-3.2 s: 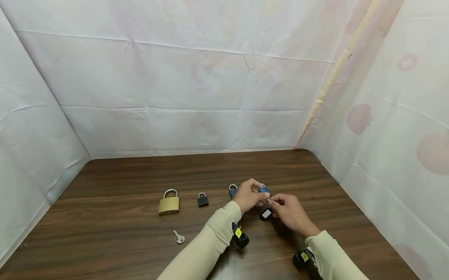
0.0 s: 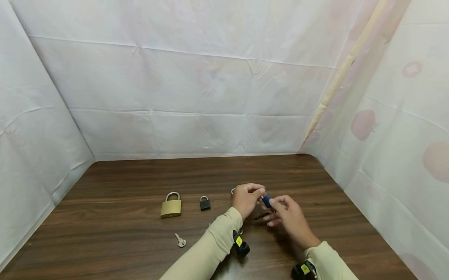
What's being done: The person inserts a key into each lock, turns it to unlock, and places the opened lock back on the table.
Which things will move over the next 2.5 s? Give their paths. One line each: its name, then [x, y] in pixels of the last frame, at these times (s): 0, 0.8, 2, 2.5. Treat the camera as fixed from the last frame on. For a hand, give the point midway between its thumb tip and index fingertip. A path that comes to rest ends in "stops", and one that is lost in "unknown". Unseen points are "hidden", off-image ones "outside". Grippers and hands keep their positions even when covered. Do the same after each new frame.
left hand: [265, 190] [268, 199] [270, 201] [268, 205]
right hand: [271, 203] [267, 212] stops

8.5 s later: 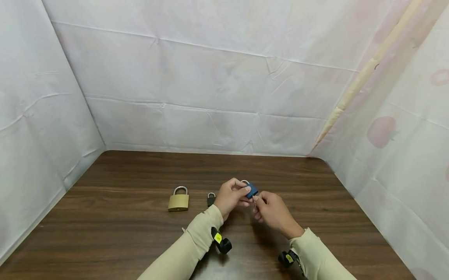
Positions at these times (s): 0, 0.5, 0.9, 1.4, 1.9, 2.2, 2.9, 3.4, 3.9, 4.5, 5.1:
blue padlock: [250, 189] [252, 187] [252, 186] [252, 186] [253, 186] [254, 187] [251, 190] [252, 194] [248, 199] [246, 199] [245, 200]
small silver key: [255, 199] [256, 198] [256, 198] [254, 197] [256, 198] [259, 199] [258, 200] [255, 204] [253, 207] [249, 208] [248, 209]
left hand: [249, 188] [250, 188] [250, 185] [249, 184] [250, 184] [251, 185] [251, 184] [249, 193] [250, 201] [246, 202] [245, 202]
right hand: [254, 204] [255, 200] [255, 199] [255, 197] [256, 198] [256, 195] [251, 195] [251, 200] [253, 204] [249, 206] [248, 208]

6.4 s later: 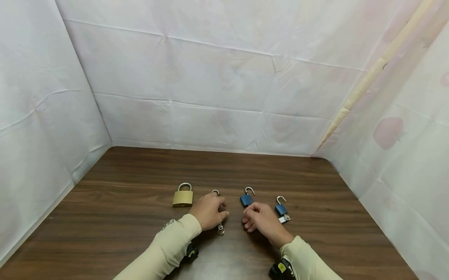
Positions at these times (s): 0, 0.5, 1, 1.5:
small silver key: [221, 229] [221, 229] [219, 224] [218, 220]
left hand: [227, 212] [219, 220] [217, 226] [216, 221]

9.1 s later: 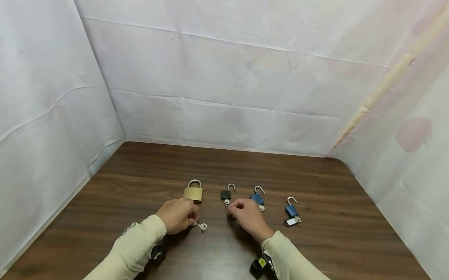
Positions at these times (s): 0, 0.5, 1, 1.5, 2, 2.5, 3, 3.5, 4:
large brass padlock: [193, 193] [193, 193] [193, 193] [195, 194] [195, 194] [197, 193] [202, 190] stops
large silver key: [201, 226] [203, 220] [205, 213] [208, 210] [208, 209] [208, 208] stops
left hand: [194, 225] [195, 220] [198, 212] [191, 195] [191, 197] [194, 197] [199, 194] stops
right hand: [227, 210] [214, 215] [204, 216] [205, 218] [206, 217] [206, 215] [205, 212] [205, 210] [205, 207]

